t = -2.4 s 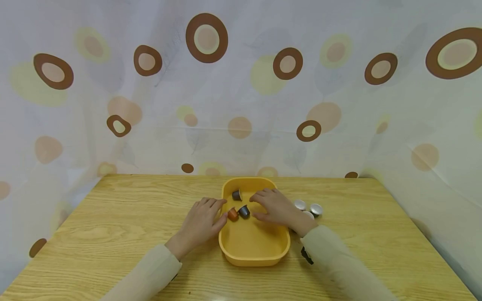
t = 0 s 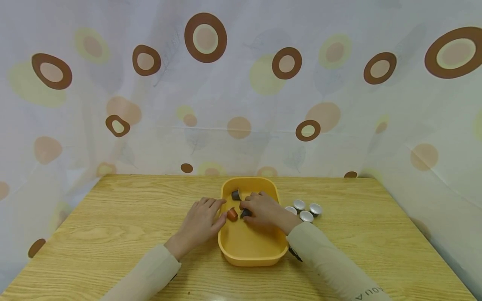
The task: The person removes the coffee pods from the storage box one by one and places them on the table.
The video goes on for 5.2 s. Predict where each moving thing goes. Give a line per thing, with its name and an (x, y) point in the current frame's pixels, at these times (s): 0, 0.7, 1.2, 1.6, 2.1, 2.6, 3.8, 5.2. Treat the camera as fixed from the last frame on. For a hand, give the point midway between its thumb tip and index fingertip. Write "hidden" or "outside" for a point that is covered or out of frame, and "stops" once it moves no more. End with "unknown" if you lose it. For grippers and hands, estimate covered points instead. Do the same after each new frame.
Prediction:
dark gray coffee pod: (246, 213) (248, 214) (250, 212) (253, 209) (257, 206) (265, 201) (300, 199) (328, 205)
right hand: (248, 213) (249, 214) (250, 210) (253, 206) (258, 203) (266, 199) (299, 197) (326, 203)

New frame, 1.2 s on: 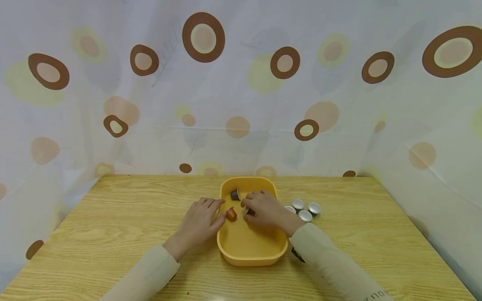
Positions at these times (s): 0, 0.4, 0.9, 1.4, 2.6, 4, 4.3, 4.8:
dark gray coffee pod: (249, 212) (252, 209) (256, 206) (264, 200) (299, 199) (327, 204) stops
right hand: (249, 210) (252, 206) (257, 203) (264, 199) (298, 197) (325, 203) (325, 204) (327, 207)

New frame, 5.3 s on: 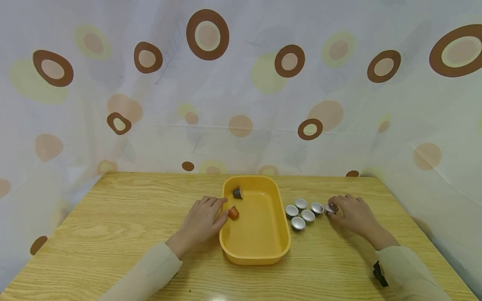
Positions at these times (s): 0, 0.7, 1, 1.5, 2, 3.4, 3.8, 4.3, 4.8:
right hand: (331, 208) (332, 209) (332, 206) (322, 201) (306, 200) (263, 204) (255, 206) (248, 205) (245, 209)

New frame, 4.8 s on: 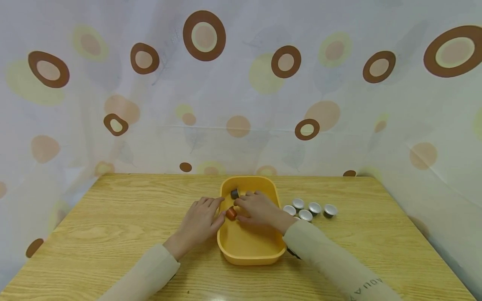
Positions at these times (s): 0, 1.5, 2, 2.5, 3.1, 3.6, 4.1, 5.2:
orange coffee pod: (231, 214) (232, 214) (232, 216) (233, 216) (235, 217) (236, 217) (241, 215) (263, 206)
right hand: (242, 209) (237, 213) (239, 215) (242, 217) (243, 217) (241, 217) (244, 215) (265, 208)

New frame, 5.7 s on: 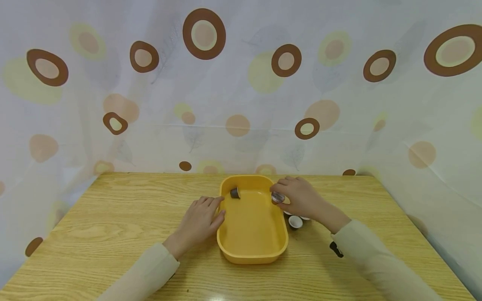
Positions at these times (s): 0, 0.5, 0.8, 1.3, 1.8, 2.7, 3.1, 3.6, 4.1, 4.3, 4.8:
orange coffee pod: (278, 197) (296, 198) (304, 203) (315, 210) (320, 213) (321, 213) (317, 213) (312, 210) (308, 208) (309, 208) (320, 211)
right hand: (277, 197) (294, 199) (301, 203) (311, 210) (317, 212) (318, 212) (314, 211) (308, 209) (304, 208) (305, 207) (316, 210)

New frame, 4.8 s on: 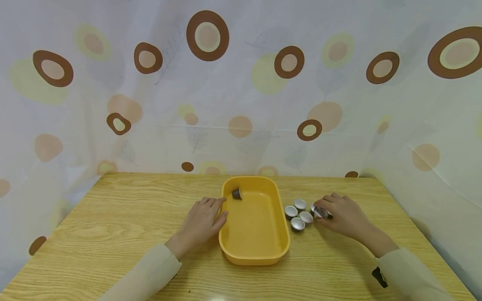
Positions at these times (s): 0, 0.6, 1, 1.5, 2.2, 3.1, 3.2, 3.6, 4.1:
orange coffee pod: (322, 212) (324, 220) (323, 223) stops
right hand: (318, 212) (322, 220) (321, 223) (321, 223) (313, 216) (306, 217) stops

